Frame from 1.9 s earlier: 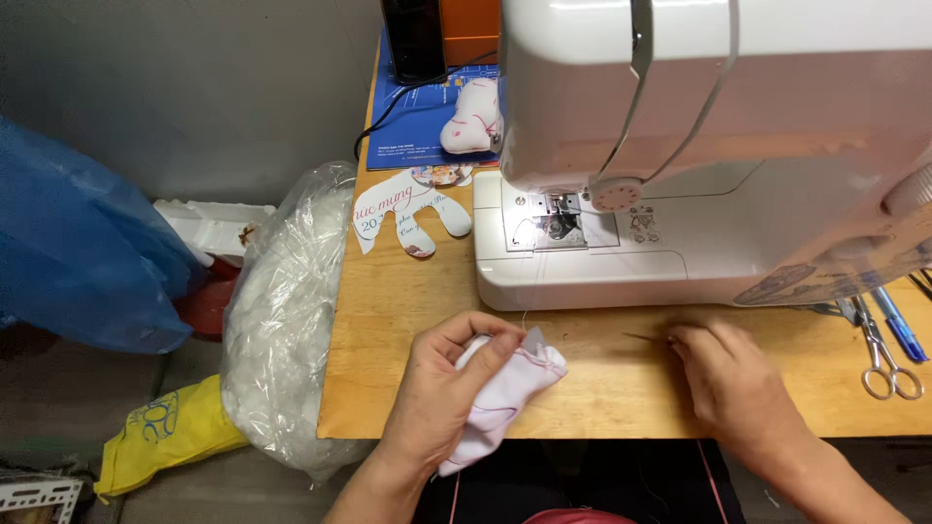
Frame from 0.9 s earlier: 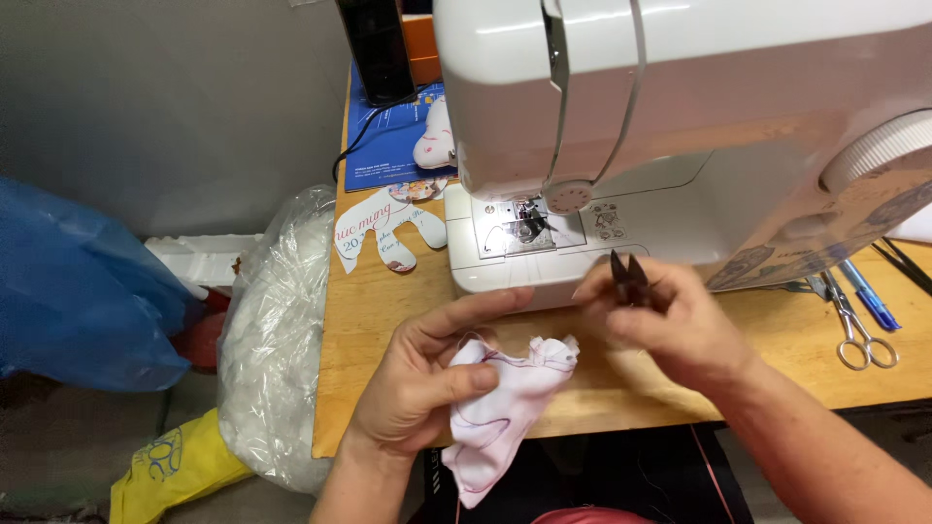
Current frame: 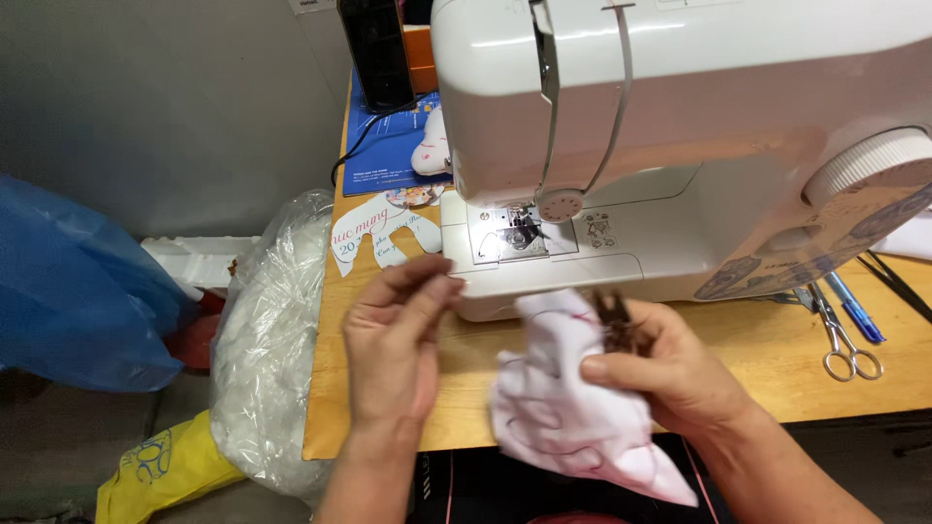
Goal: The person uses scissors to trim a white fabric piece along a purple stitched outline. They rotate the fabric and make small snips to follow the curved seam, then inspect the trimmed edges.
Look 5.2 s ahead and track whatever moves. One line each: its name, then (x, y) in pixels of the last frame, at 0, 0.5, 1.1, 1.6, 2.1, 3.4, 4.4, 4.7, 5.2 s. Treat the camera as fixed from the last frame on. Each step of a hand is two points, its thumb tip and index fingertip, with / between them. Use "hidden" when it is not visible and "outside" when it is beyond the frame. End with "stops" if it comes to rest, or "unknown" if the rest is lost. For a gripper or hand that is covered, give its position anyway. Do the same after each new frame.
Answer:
white fabric piece with purple stitched outline: (571, 399) (614, 387) (593, 376) (593, 369) (541, 408) (533, 378) (536, 372) (535, 371) (536, 364)
thread snips with black blades and gold handle: (619, 326) (669, 317) (690, 296) (693, 273) (670, 322) (657, 317) stops
left hand: (449, 295)/(434, 268) (597, 399)/(568, 302) (539, 330)/(541, 296) (532, 337)/(524, 276) (560, 355)/(568, 278) (502, 292)/(503, 246) stops
right hand: (587, 380)/(566, 331) (646, 369)/(627, 335) (641, 327)/(632, 324) (651, 299)/(632, 278) (617, 379)/(601, 316) (625, 379)/(590, 352) (656, 358)/(597, 340) (644, 383)/(596, 342) (621, 348)/(616, 350)

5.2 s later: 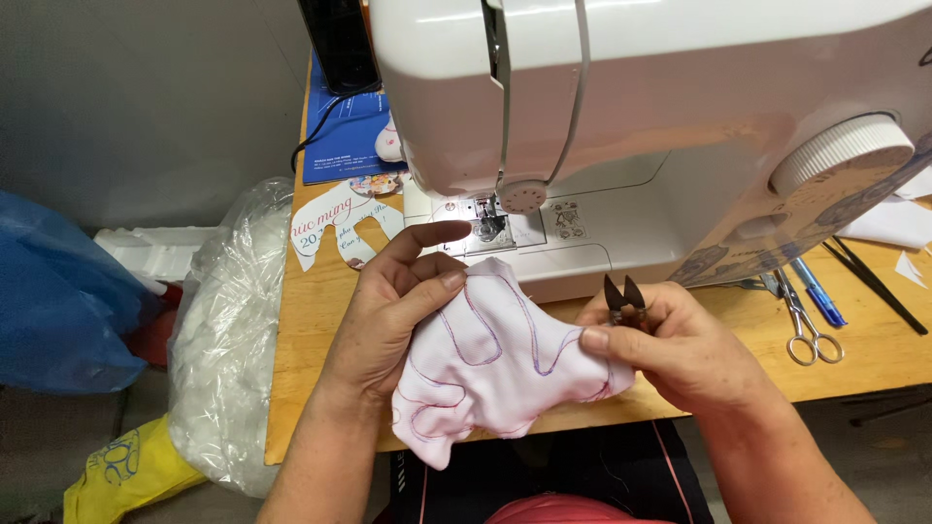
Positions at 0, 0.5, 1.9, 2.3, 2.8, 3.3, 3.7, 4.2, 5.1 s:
white fabric piece with purple stitched outline: (501, 364) (528, 325) (528, 317) (526, 320) (523, 323) (518, 349) (508, 338) (519, 351) (548, 337)
thread snips with black blades and gold handle: (628, 310) (641, 282) (664, 297) (661, 300) (652, 311) (641, 319) (627, 322) (600, 328) hidden
left hand: (462, 287)/(463, 236) (448, 271)/(442, 230) (453, 359)/(435, 323) (448, 352)/(437, 324) (453, 331)/(452, 328) (494, 356)/(482, 333) (488, 349)/(486, 329) (491, 351)/(487, 322) (523, 328)/(517, 263)
right hand: (588, 344)/(583, 345) (612, 302)/(583, 304) (636, 338)/(600, 283) (611, 342)/(605, 292) (616, 352)/(597, 310) (603, 359)/(588, 323) (587, 364)/(579, 310) (594, 347)/(598, 320) (580, 293)/(576, 292)

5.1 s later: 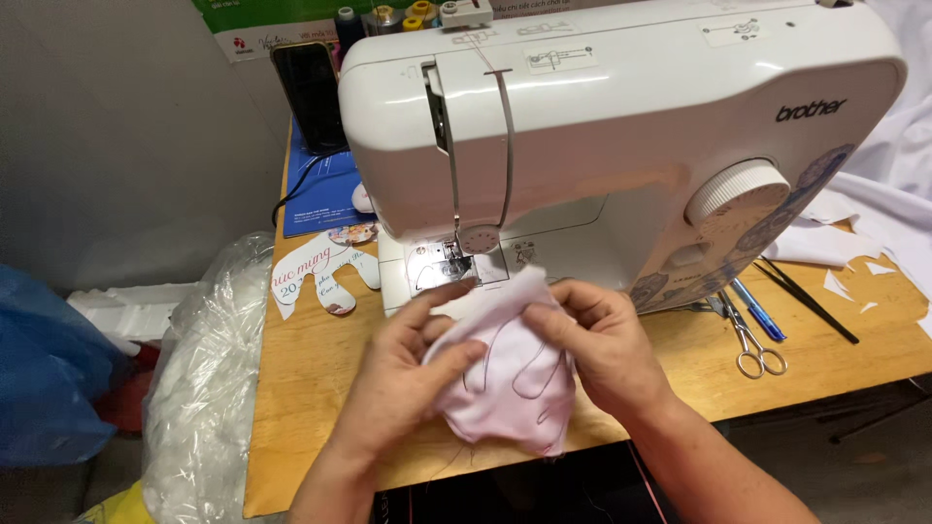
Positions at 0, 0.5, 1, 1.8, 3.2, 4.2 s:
white fabric piece with purple stitched outline: (507, 364) (503, 366) (508, 380) (408, 328) (446, 324) (439, 329)
silver scissors: (744, 335) (744, 335) (744, 335) (741, 328) (698, 410) (544, 386)
left hand: (482, 357)/(476, 298) (471, 392)/(473, 340) (483, 377)/(480, 333) (338, 346)/(344, 318) (457, 362)/(456, 324) (457, 360)/(461, 329)
right hand: (532, 322)/(530, 322) (570, 305)/(568, 297) (714, 355)/(705, 335) (747, 371)/(762, 359) (687, 489)/(661, 421) (527, 423)/(522, 413)

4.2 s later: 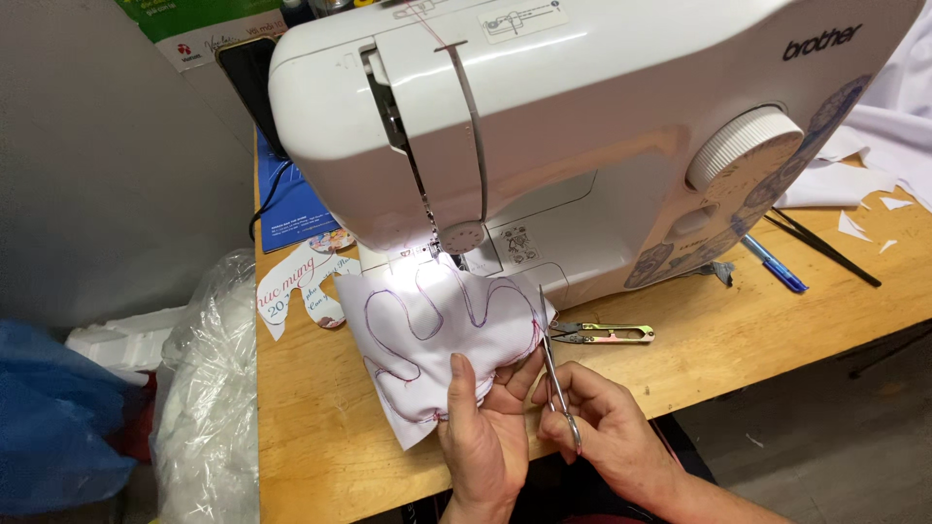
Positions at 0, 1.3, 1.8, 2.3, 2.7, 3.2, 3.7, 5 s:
white fabric piece with purple stitched outline: (437, 335) (440, 335) (441, 329) (449, 339) (434, 338) (430, 333) (426, 392) (402, 335)
silver scissors: (556, 378) (560, 376) (557, 374) (556, 385) (539, 387) (535, 399) stops
left hand: (460, 366)/(461, 331) (451, 376)/(465, 340) (442, 369)/(480, 336) (365, 468)/(415, 353) (432, 464)/(456, 361) (485, 379)/(489, 350) (501, 406)/(470, 349) (468, 368)/(410, 322)
right hand: (543, 423)/(536, 411) (547, 421)/(544, 413) (553, 427)/(551, 419) (548, 431)/(547, 420) (533, 435)/(538, 425) (528, 451)/(537, 432) (529, 454)/(536, 438) (543, 459)/(548, 446)

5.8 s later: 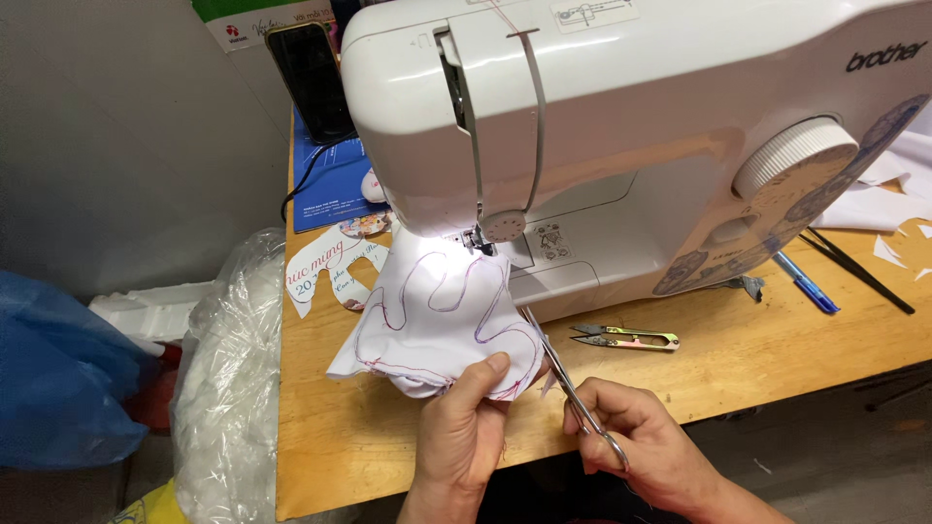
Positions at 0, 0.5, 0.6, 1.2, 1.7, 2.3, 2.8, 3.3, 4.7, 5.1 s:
white fabric piece with purple stitched outline: (441, 320) (448, 314) (457, 320) (460, 324) (457, 323) (459, 327) (462, 327) (460, 328) (474, 324) (478, 328)
silver scissors: (568, 384) (593, 396) (590, 401) (586, 389) (582, 388) (582, 389) (565, 380) stops
left hand: (501, 364)/(460, 313) (502, 376)/(469, 303) (507, 379)/(487, 314) (504, 383)/(496, 322) (492, 387)/(496, 323) (488, 399)/(500, 322) (494, 403)/(523, 367) (478, 401)/(497, 330) (467, 349)/(478, 311) (455, 350)/(482, 315)
right hand: (580, 452)/(574, 442) (614, 441)/(597, 453) (610, 452)/(596, 452) (618, 449)/(610, 433) (622, 450)/(613, 433) (635, 444)/(625, 422) (607, 430)/(597, 410) (616, 430)/(602, 410) (606, 425)/(588, 414) (606, 435)/(594, 413)

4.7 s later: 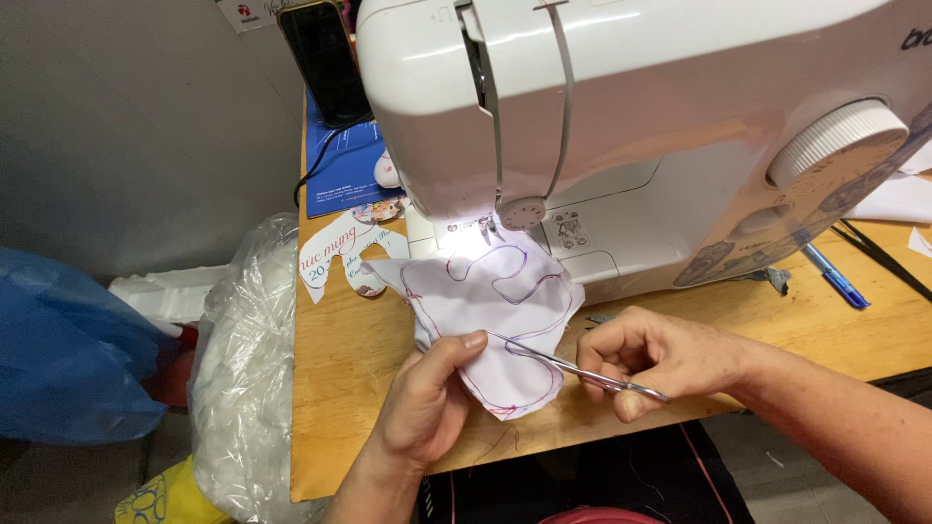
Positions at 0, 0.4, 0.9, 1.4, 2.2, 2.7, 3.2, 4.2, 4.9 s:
white fabric piece with purple stitched outline: (488, 314) (492, 318) (490, 313) (501, 317) (518, 321) (513, 335) (508, 334) (506, 329) (521, 324)
silver scissors: (578, 370) (574, 372) (586, 373) (602, 374) (626, 379) (635, 392) (618, 387) (607, 386) (628, 390)
left hand: (480, 339)/(491, 301) (468, 340)/(496, 305) (476, 347)/(487, 298) (508, 356)/(513, 304) (584, 376)/(555, 330) (552, 394)/(549, 333) (538, 407)/(549, 355) (535, 391)/(537, 321) (578, 378)/(552, 322)
right hand: (623, 421)/(603, 408) (622, 430)/(609, 406) (618, 436)/(612, 413) (618, 442)/(609, 422) (637, 447)/(631, 425) (706, 441)/(659, 432) (687, 426)/(649, 426) (665, 448)/(646, 416) (644, 444)/(613, 420)

